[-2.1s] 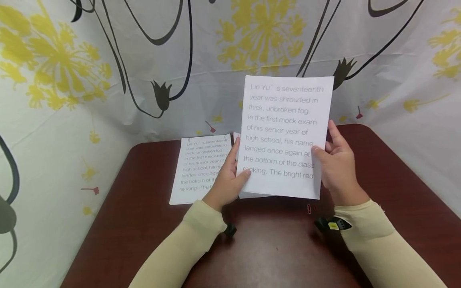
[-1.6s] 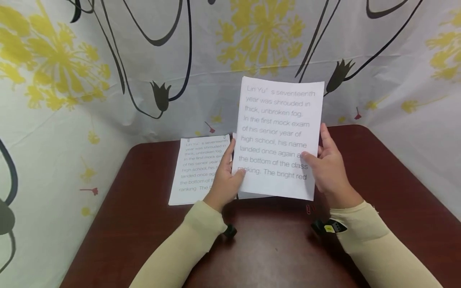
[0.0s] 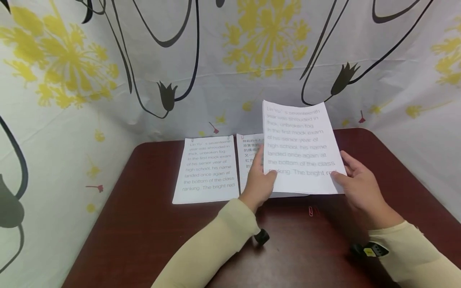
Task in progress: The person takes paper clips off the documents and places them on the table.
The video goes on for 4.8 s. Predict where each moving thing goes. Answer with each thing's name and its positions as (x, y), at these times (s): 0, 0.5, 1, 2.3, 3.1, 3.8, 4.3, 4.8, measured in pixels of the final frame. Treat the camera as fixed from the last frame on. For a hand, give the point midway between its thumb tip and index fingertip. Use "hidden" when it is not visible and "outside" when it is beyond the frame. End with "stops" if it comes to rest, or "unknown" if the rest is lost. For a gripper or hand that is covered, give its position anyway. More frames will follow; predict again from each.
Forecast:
English-text paper stack: (300, 149) (314, 154) (326, 158) (338, 159) stops
left hand: (272, 157) (288, 159) (304, 162) (310, 165) (292, 154) (246, 139) (234, 146) (241, 153)
right hand: (341, 160) (352, 161) (364, 163) (379, 162) (378, 155) (331, 133) (318, 132) (308, 140)

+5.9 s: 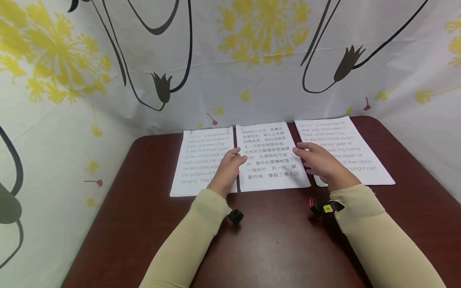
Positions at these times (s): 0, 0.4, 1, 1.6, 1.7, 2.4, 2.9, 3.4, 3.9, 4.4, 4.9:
Chinese-text paper stack: (270, 154) (271, 155) (270, 158) (271, 158) (271, 159) (273, 161) (273, 157) (265, 143) (259, 144) (259, 145) (266, 151)
yellow paper clip: hidden hidden hidden hidden hidden hidden hidden (272, 90) (267, 87) (272, 90) (289, 94)
left hand: (247, 151) (247, 152) (242, 151) (242, 152) (242, 152) (243, 154) (240, 152) (228, 141) (222, 135) (222, 135) (230, 137)
right hand: (300, 146) (300, 146) (301, 146) (301, 146) (301, 147) (302, 150) (305, 145) (305, 140) (300, 140) (300, 139) (305, 132)

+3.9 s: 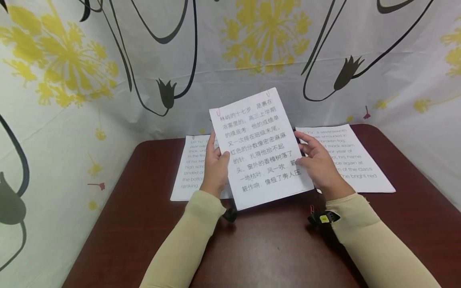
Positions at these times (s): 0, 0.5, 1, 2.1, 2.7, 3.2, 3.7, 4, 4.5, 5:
Chinese-text paper stack: (260, 149) (260, 150) (266, 155) (262, 162) (262, 165) (266, 170) stops
yellow paper clip: (268, 94) (273, 96) (289, 101) (284, 104) (291, 111) (296, 116) stops
right hand: (300, 146) (300, 145) (306, 138) (301, 140) (303, 136) (308, 130) (306, 119) (303, 113) (300, 112) (297, 113)

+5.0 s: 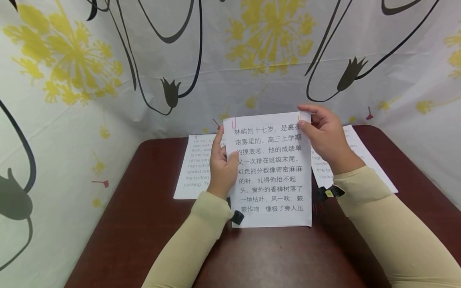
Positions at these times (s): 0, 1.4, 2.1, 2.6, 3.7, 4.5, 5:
yellow paper clip: (300, 116) (299, 115) (299, 113) (300, 110) (300, 106) stops
right hand: (302, 113) (301, 112) (302, 111) (302, 108) (302, 105) stops

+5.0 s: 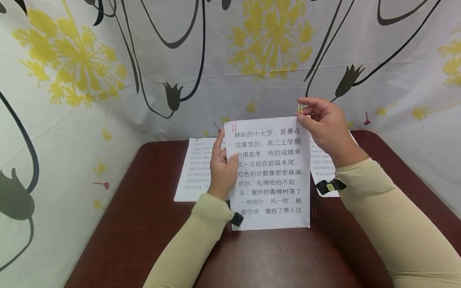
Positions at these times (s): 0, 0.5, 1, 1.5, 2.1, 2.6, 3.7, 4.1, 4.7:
yellow paper clip: (300, 110) (298, 111) (301, 112) (303, 116) (311, 122) (316, 129) (321, 147) (323, 152) (324, 156)
right hand: (302, 108) (300, 111) (302, 111) (305, 116) (312, 121) (318, 129) (325, 148) (326, 153) (327, 157)

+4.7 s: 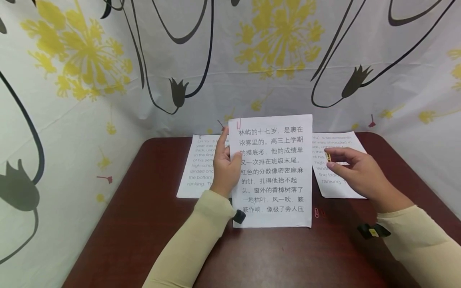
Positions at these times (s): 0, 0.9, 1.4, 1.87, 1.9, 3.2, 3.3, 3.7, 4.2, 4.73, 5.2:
yellow paper clip: (328, 157) (334, 167) (335, 176) (336, 182) (336, 182) (333, 198) (332, 199) (331, 202) (330, 205) (329, 209) (328, 210)
right hand: (331, 158) (336, 170) (336, 177) (338, 183) (338, 183) (335, 198) (335, 199) (333, 202) (333, 207) (331, 211) (331, 211)

